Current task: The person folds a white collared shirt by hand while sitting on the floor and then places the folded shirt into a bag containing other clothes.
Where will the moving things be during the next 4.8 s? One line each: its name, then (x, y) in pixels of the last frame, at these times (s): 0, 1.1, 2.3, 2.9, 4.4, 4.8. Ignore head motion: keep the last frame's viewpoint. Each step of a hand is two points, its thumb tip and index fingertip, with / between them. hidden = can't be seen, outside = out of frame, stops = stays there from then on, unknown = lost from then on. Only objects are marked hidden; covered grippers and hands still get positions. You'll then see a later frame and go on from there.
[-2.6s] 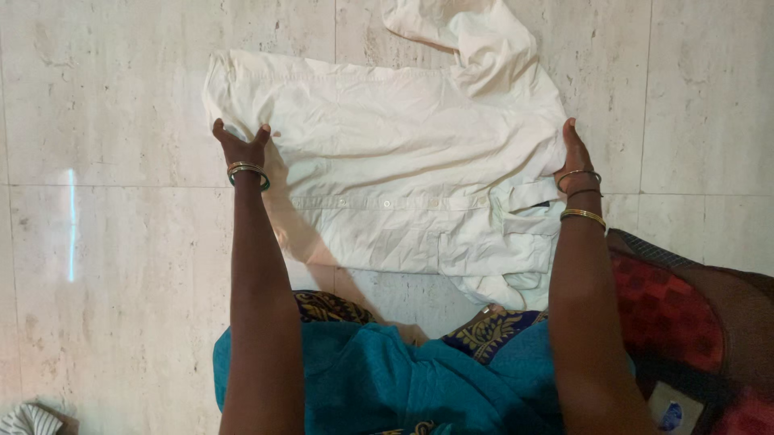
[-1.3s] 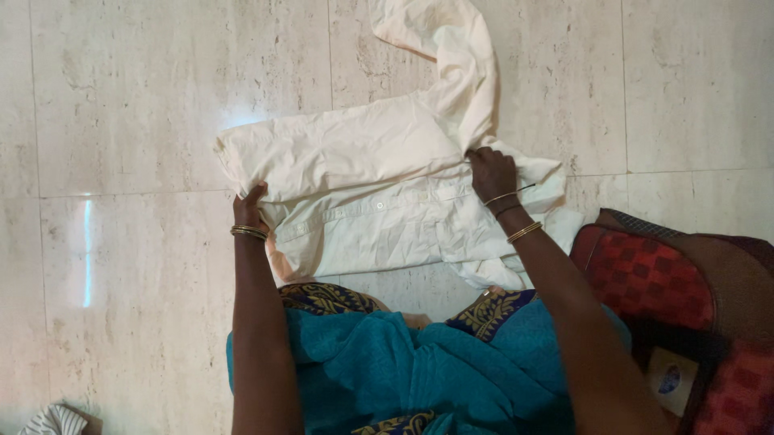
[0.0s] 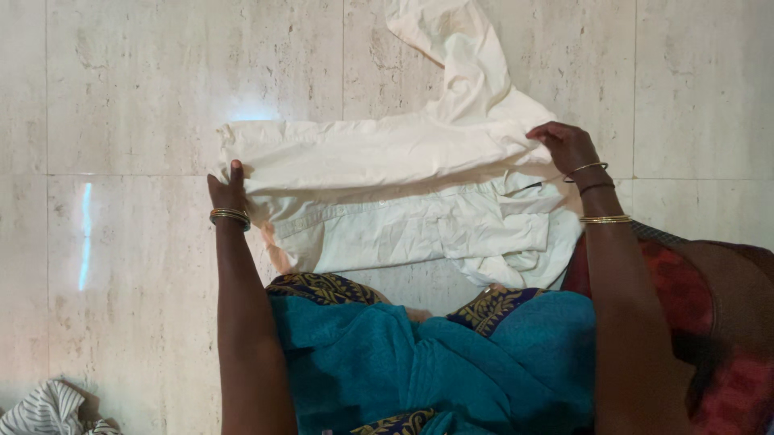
white collared shirt: (399, 181) (428, 257) (409, 210) (417, 205) (478, 248) (483, 158)
left hand: (239, 159)/(216, 168) (258, 306)/(259, 296) (217, 192)/(174, 200) (351, 269)/(343, 202) (567, 346)/(581, 317) (509, 375)/(538, 326)
right hand: (537, 135)/(535, 128) (584, 257)/(581, 246) (552, 145)/(557, 132) (571, 142)/(580, 143) (434, 133)/(426, 129) (451, 62)/(436, 59)

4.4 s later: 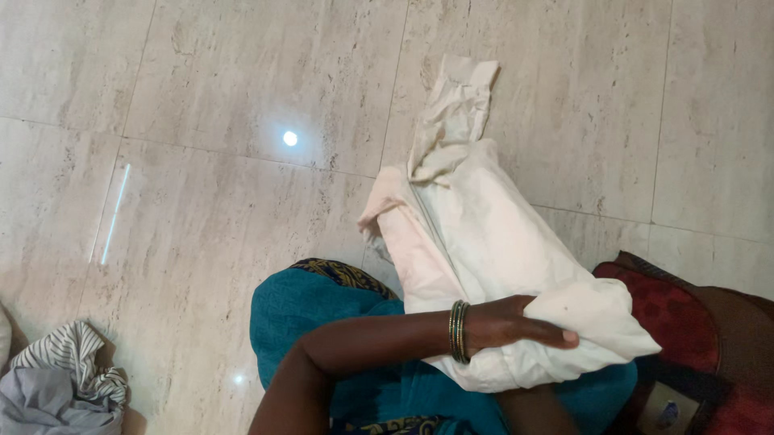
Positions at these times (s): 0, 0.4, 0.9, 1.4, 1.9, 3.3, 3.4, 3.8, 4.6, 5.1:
white collared shirt: (496, 254) (515, 170) (422, 164) (392, 137) (409, 166) (416, 179) (417, 179) (405, 183) (401, 197) (403, 203)
left hand: (575, 337)/(588, 323) (515, 362)/(547, 324) (415, 297)/(429, 282) (292, 250)/(308, 243) (294, 252)/(292, 253) (436, 82)/(407, 57) (427, 73)/(413, 57) (455, 110)/(463, 104) (288, 242)/(280, 204) (251, 235)/(248, 219)
right hand: (470, 149)/(461, 148) (496, 90)/(482, 87) (528, 175)/(531, 172) (486, 159)/(472, 137) (506, 212)/(501, 208) (434, 167)/(437, 146) (433, 166)/(437, 145) (435, 171)/(439, 148) (480, 210)/(475, 194) (657, 135)/(641, 118)

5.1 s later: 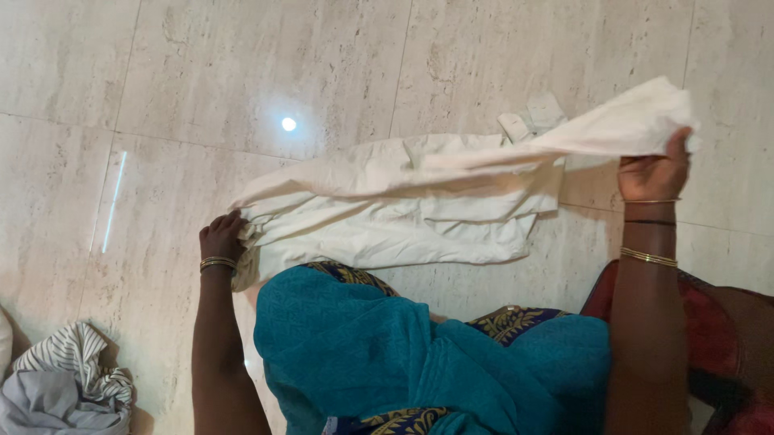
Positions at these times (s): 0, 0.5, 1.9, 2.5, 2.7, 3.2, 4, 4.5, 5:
white collared shirt: (405, 205) (405, 201) (397, 201) (394, 189) (390, 194) (406, 188) (393, 198) stops
left hand: (250, 238)/(246, 222) (184, 236)/(189, 225) (307, 180)/(347, 175) (385, 199)/(407, 235) (427, 252)/(427, 253) (396, 239)/(384, 204) (331, 188)/(339, 176) (310, 187)/(330, 182) (260, 180)/(276, 172)
right hand: (687, 130)/(668, 109) outside/(757, 123) (463, 185)/(464, 178) (531, 151)/(565, 147) (528, 155)/(555, 152) (610, 159)/(604, 155) (400, 231)/(388, 189) (539, 177)/(563, 181) (540, 177)/(551, 182)

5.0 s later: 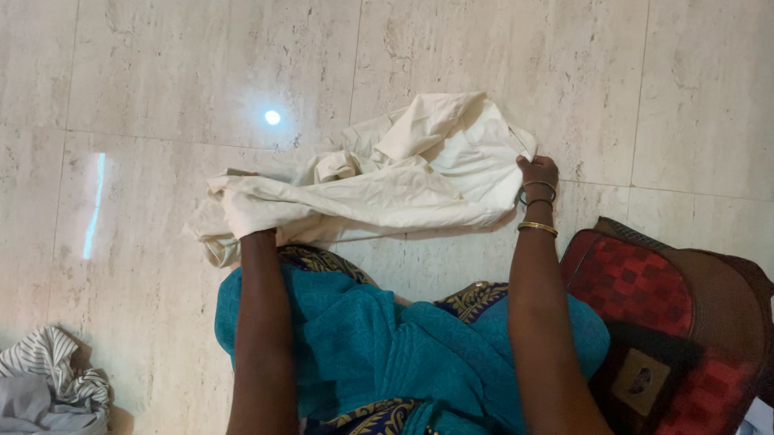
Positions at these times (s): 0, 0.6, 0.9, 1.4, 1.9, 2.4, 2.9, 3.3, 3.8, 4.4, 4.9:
white collared shirt: (375, 181) (380, 177) (379, 172) (411, 162) (388, 167) (383, 162) (386, 164) (392, 161) (395, 165) stops
left hand: (234, 177)/(250, 169) (338, 165)/(356, 153) (367, 91)/(384, 70) (444, 94)/(459, 70) (320, 184)/(327, 165) (292, 172)/(291, 172) (353, 215)/(343, 197) (344, 196)/(342, 193) (378, 224)/(369, 224) (348, 216)/(352, 211) (335, 217)/(342, 213)
right hand: (517, 157)/(529, 161) (433, 219)/(431, 181) (489, 151)/(486, 157) (416, 203)/(418, 203) (434, 176)/(437, 164) (466, 195)/(465, 197) (505, 201)/(514, 188) (541, 171)/(542, 179) (504, 175)/(505, 177) (464, 194)/(465, 194) (480, 187)/(471, 191)

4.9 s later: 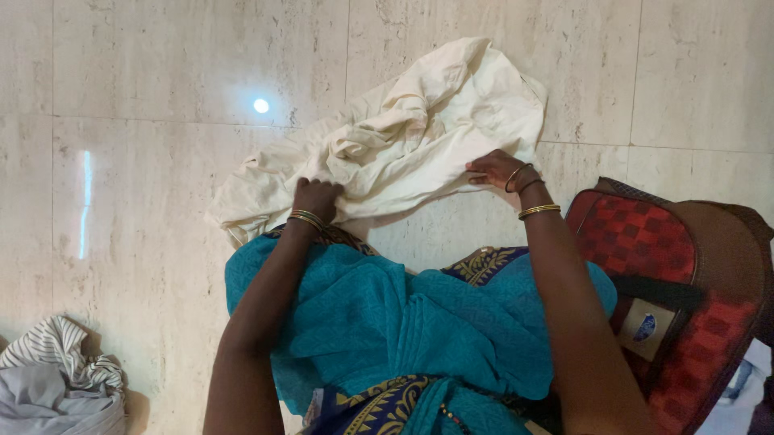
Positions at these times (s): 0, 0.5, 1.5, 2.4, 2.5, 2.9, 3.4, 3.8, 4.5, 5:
white collared shirt: (389, 143) (395, 139) (393, 138) (395, 126) (394, 129) (399, 141) (401, 146) (391, 134) stops
left hand: (330, 199)/(336, 194) (300, 197)/(299, 179) (318, 167)/(305, 161) (330, 43)/(309, 27) (366, 90)/(361, 77) (446, 314)/(476, 272) (398, 295)/(419, 260) (277, 165)/(284, 156) (299, 182)/(295, 173) (254, 142)/(255, 138)
right hand: (475, 160)/(466, 165) (504, 126)/(486, 134) (472, 160)/(487, 182) (418, 195)/(414, 156) (422, 190)/(420, 159) (486, 124)/(480, 125) (478, 99)/(470, 95) (488, 99)/(485, 101) (469, 109)/(461, 94) (473, 95)/(473, 88)

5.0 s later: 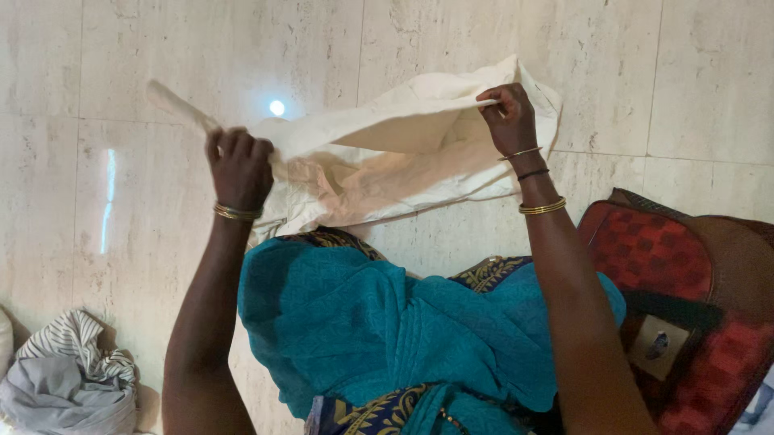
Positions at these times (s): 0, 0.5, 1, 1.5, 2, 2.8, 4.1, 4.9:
left hand: (264, 153)/(266, 149) (380, 209)/(376, 199) (387, 195)/(388, 189) (385, 175)/(377, 174) (370, 180)/(369, 172) (410, 189)/(409, 163) (411, 163)/(404, 130) (412, 155)/(402, 122)
right hand: (483, 107)/(484, 100) (566, 113)/(563, 110) (491, 138)/(500, 116) (485, 112)/(491, 102) (498, 114)/(495, 113) (535, 102)/(569, 104) (533, 68)/(533, 60) (483, 119)/(505, 97)

